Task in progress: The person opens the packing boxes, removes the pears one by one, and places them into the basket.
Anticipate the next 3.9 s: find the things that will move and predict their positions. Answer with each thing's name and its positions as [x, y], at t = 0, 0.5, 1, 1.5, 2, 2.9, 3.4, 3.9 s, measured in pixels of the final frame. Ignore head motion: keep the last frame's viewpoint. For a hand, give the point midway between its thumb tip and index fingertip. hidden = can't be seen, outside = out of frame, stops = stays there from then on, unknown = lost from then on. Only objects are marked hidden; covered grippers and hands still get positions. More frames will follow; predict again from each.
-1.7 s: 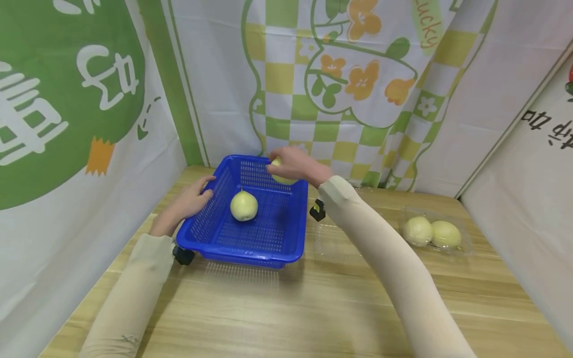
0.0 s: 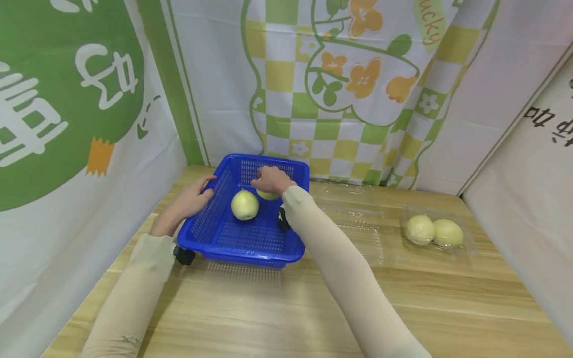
yellow pear: [268, 190] [268, 196] [270, 200] stops
right hand: [249, 180] [250, 187] [253, 193] [257, 189] [260, 175] [261, 162] [278, 170] [303, 179]

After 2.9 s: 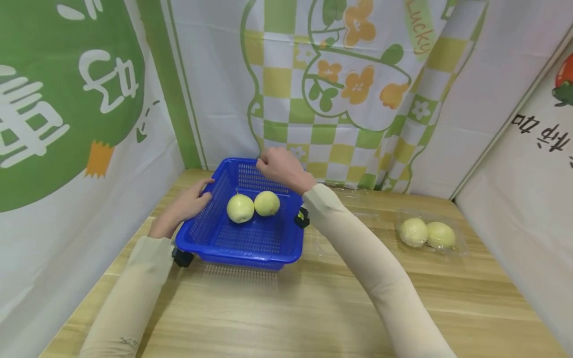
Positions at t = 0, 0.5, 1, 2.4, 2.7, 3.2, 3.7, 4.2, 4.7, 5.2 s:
left hand: [207, 185] [206, 185] [206, 185] [220, 192] [238, 193] [263, 196] [287, 204] [318, 222] [354, 240] [377, 250]
right hand: [260, 165] [276, 173] [300, 181] [412, 190] [427, 193] [444, 202] unknown

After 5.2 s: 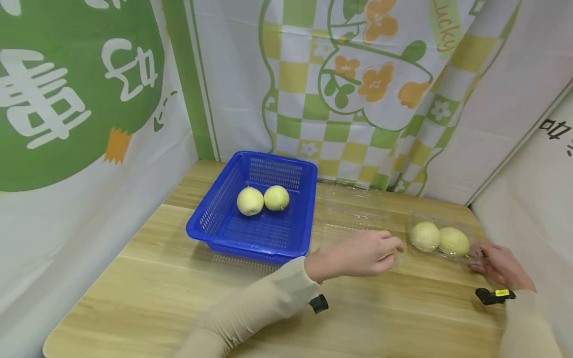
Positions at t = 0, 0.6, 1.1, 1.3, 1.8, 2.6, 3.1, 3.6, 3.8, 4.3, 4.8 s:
left hand: [387, 252] [408, 245] [417, 241] [422, 242] [432, 245] [431, 248] [428, 246] [428, 247] [431, 250] [436, 251] [437, 249]

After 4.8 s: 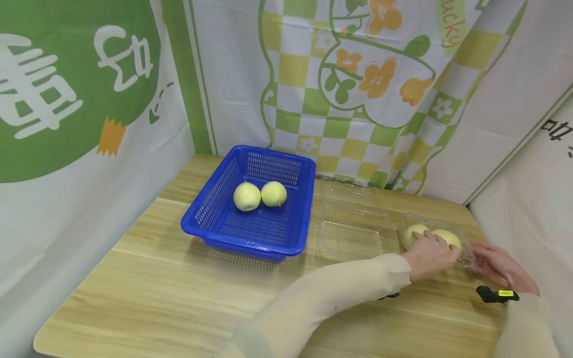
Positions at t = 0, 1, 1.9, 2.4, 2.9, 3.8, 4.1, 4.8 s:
clear plastic clamshell box: [436, 241] [433, 242] [432, 242] [431, 242] [432, 244] [439, 251] stops
left hand: [434, 248] [436, 255] [440, 251] [443, 256] [448, 249] [443, 210] [431, 199] [414, 191]
right hand: [455, 243] [455, 246] [453, 248] [453, 249] [453, 249] [450, 251] [451, 255] [456, 260]

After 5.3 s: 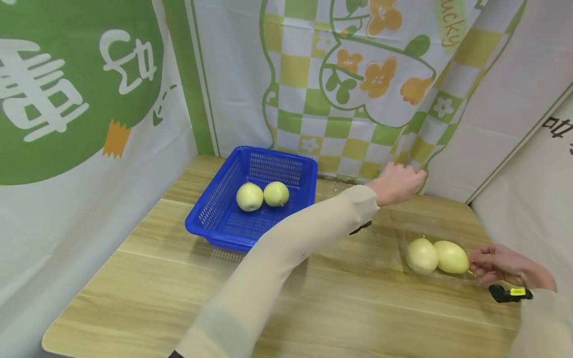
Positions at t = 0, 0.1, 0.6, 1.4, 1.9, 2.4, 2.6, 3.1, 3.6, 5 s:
left hand: [405, 181] [402, 181] [394, 171] [354, 167] [338, 176] [302, 173] [288, 172] [255, 172] [231, 169] [227, 172]
right hand: [458, 259] [457, 259] [456, 256] [452, 247] [455, 242] [453, 231] [447, 226] [429, 228] [418, 230] [423, 245]

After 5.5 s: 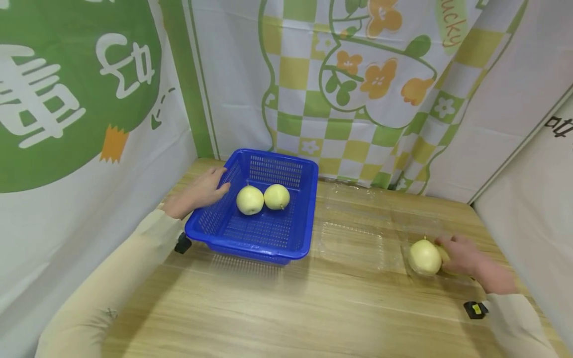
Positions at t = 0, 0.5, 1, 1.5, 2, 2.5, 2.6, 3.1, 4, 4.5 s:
yellow pear: [450, 258] [449, 258] [447, 258] [446, 257] [453, 247] [453, 230] [451, 226] [424, 211] [366, 185] [334, 177]
right hand: [427, 253] [418, 256] [421, 260] [422, 259] [429, 247] [429, 227] [426, 224] [400, 209] [344, 187] [314, 180]

